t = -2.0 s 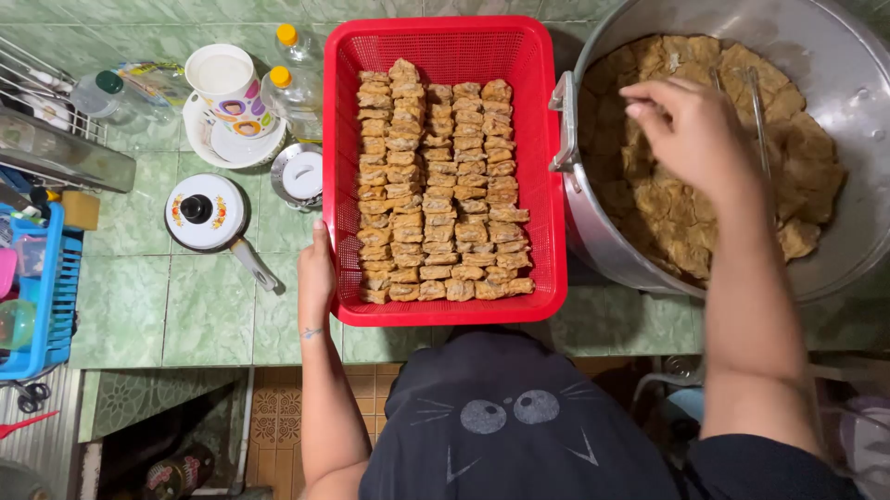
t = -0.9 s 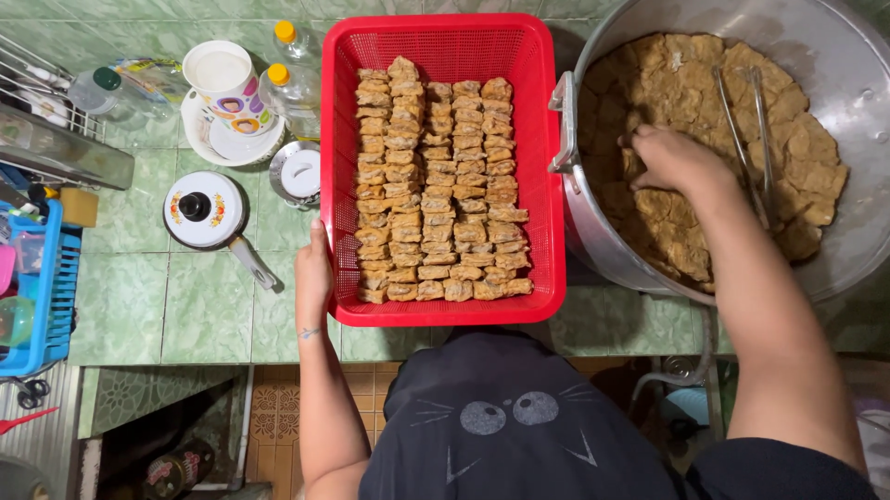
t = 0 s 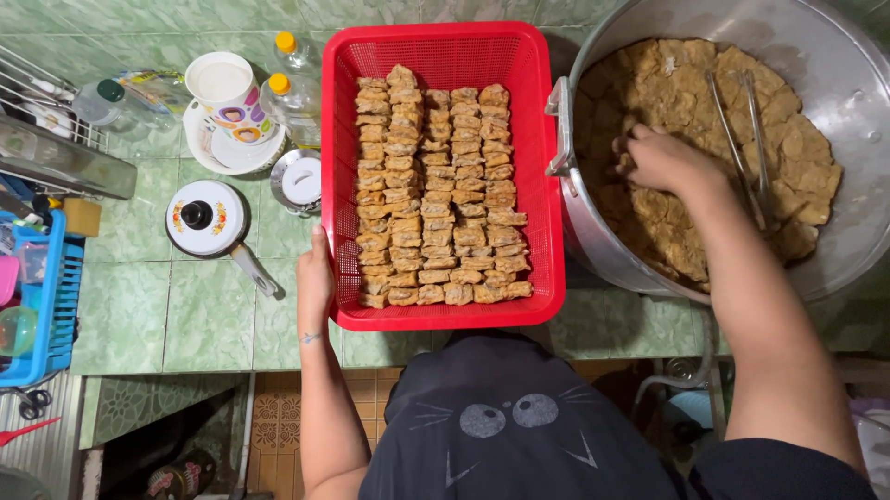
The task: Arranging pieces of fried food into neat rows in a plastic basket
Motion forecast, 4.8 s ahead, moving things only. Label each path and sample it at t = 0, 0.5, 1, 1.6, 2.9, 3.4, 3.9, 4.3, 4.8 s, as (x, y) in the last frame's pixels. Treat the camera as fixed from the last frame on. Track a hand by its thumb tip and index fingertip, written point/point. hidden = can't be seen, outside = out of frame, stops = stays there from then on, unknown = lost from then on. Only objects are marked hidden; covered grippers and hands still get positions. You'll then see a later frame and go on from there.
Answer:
fried tofu piece: (626, 161) (629, 154) (641, 154) (604, 180) (543, 188) (536, 184) (500, 167) (470, 201) (463, 218)
left hand: (320, 232)/(339, 274) (320, 232)/(339, 273) (321, 232)/(340, 273) (315, 230)/(317, 272) (318, 232)/(338, 273) stops
right hand: (630, 177)/(635, 157) (637, 173)/(640, 156) (644, 172)/(649, 150) (612, 192)/(609, 160) (548, 189)/(566, 165) (550, 179)/(560, 161) (521, 170)/(526, 147) (470, 188)/(466, 171) (457, 213)/(454, 208)

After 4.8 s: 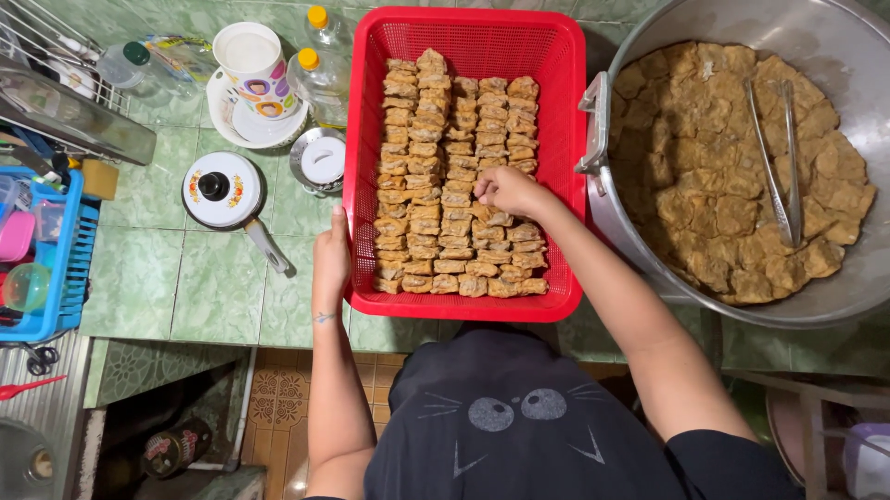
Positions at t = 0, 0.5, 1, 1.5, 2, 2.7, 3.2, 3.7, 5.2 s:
fried tofu piece: hidden hidden hidden hidden hidden (674, 116) (698, 121) (862, 42) (552, 199)
left hand: (342, 212)/(358, 255) (341, 212)/(358, 253) (340, 213)/(357, 255) (339, 213)/(356, 255) (342, 210)/(344, 251) (343, 213)/(357, 258) (343, 208)/(340, 249) (343, 208)/(339, 251) (341, 215)/(355, 258)
right hand: (479, 204)/(475, 199) (481, 219)/(481, 218) (478, 215)/(479, 213) (558, 196)/(548, 181) (732, 170)/(728, 148) (668, 129)/(678, 104) (736, 137)/(692, 103) (828, 59)/(843, 50) (556, 210)/(563, 190)

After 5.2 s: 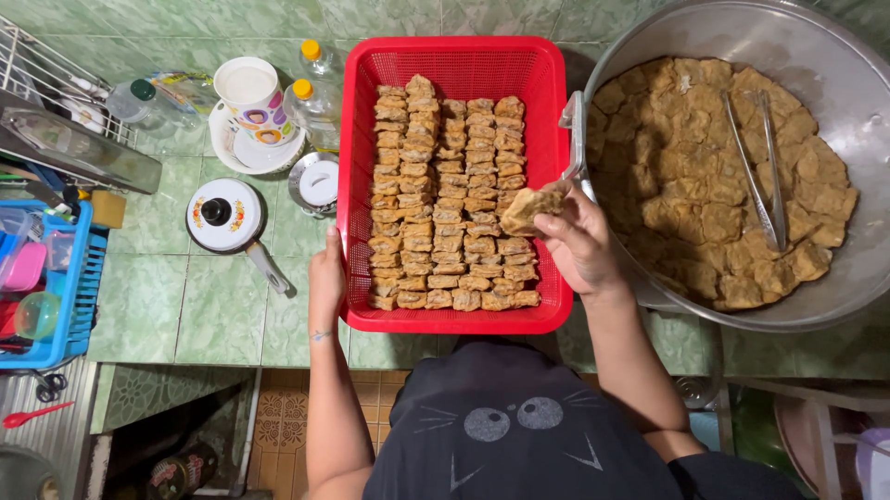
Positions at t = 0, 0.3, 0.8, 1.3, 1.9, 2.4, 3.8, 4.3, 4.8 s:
fried tofu piece: (533, 208) (525, 204) (489, 191) (452, 189) (442, 202) stops
fried tofu piece: hidden hidden hidden hidden hidden hidden (616, 124) (628, 138) (537, 190)
right hand: (536, 218)/(543, 199) (518, 217)/(520, 189) (488, 209)/(495, 183) (456, 209)/(448, 194) (465, 206)/(439, 205) (495, 187)/(465, 178) (624, 147)/(626, 118) (630, 155)/(629, 152) (533, 208)/(549, 194)

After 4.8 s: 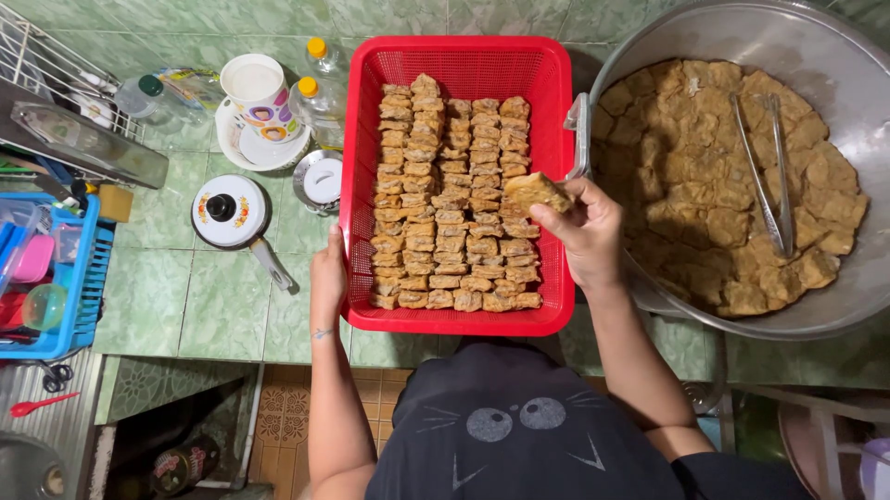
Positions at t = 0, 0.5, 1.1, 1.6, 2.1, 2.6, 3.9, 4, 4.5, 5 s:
fried tofu piece: (537, 193) (529, 196) (522, 195) (484, 199) (482, 214) stops
right hand: (533, 211)/(549, 197) (528, 213)/(550, 209) (531, 207)/(541, 204) (493, 212)/(483, 196) (490, 221)/(479, 212) (487, 222)/(474, 218) (636, 227)/(620, 206) (619, 231)/(605, 227) (614, 229)/(623, 224) (638, 226)/(647, 216)

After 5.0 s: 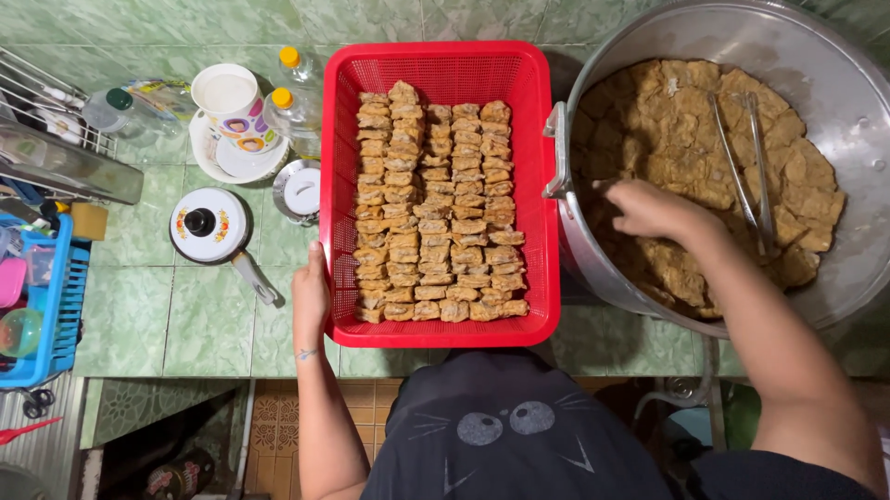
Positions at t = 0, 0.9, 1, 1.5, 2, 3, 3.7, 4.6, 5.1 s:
fried tofu piece: (601, 192) (508, 222) (501, 224) (506, 226) (509, 223) (496, 217) (499, 235) (500, 234) (505, 229)
right hand: (618, 230)/(626, 220) (509, 242)/(516, 209) (500, 243)/(509, 216) (495, 241)/(509, 218) (501, 242)/(510, 219) (493, 211)/(490, 224) (498, 229)/(500, 230) (499, 234)/(492, 240) (506, 221)/(481, 217)

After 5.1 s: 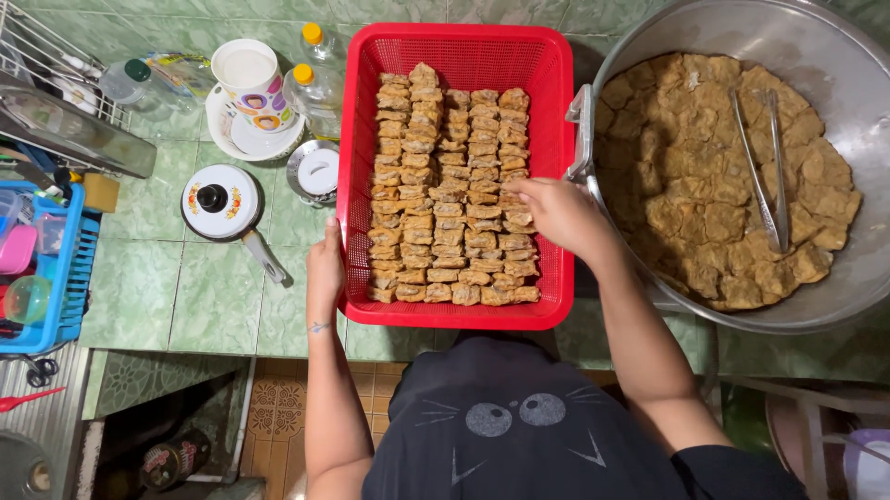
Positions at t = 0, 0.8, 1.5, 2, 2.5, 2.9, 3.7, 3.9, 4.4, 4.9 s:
fried tofu piece: hidden hidden hidden hidden (682, 268) (688, 261) (672, 200) (660, 202) (551, 204) (553, 202)
left hand: (334, 224)/(351, 263) (340, 212)/(341, 254) (344, 211)/(341, 251) (346, 209)/(344, 253) (337, 223)/(350, 263) (339, 216)/(338, 257) (338, 217)/(335, 258) (335, 217)/(333, 258) (336, 224)/(352, 262) (335, 223)/(350, 262)
right hand: (531, 200)/(505, 195) (666, 263)/(637, 233) (676, 237)/(654, 237) (651, 242)/(636, 240) (711, 293)/(656, 242) (700, 285)/(666, 253) (675, 219)/(693, 195) (680, 216)/(694, 185) (547, 224)/(563, 190) (550, 215)/(565, 191)

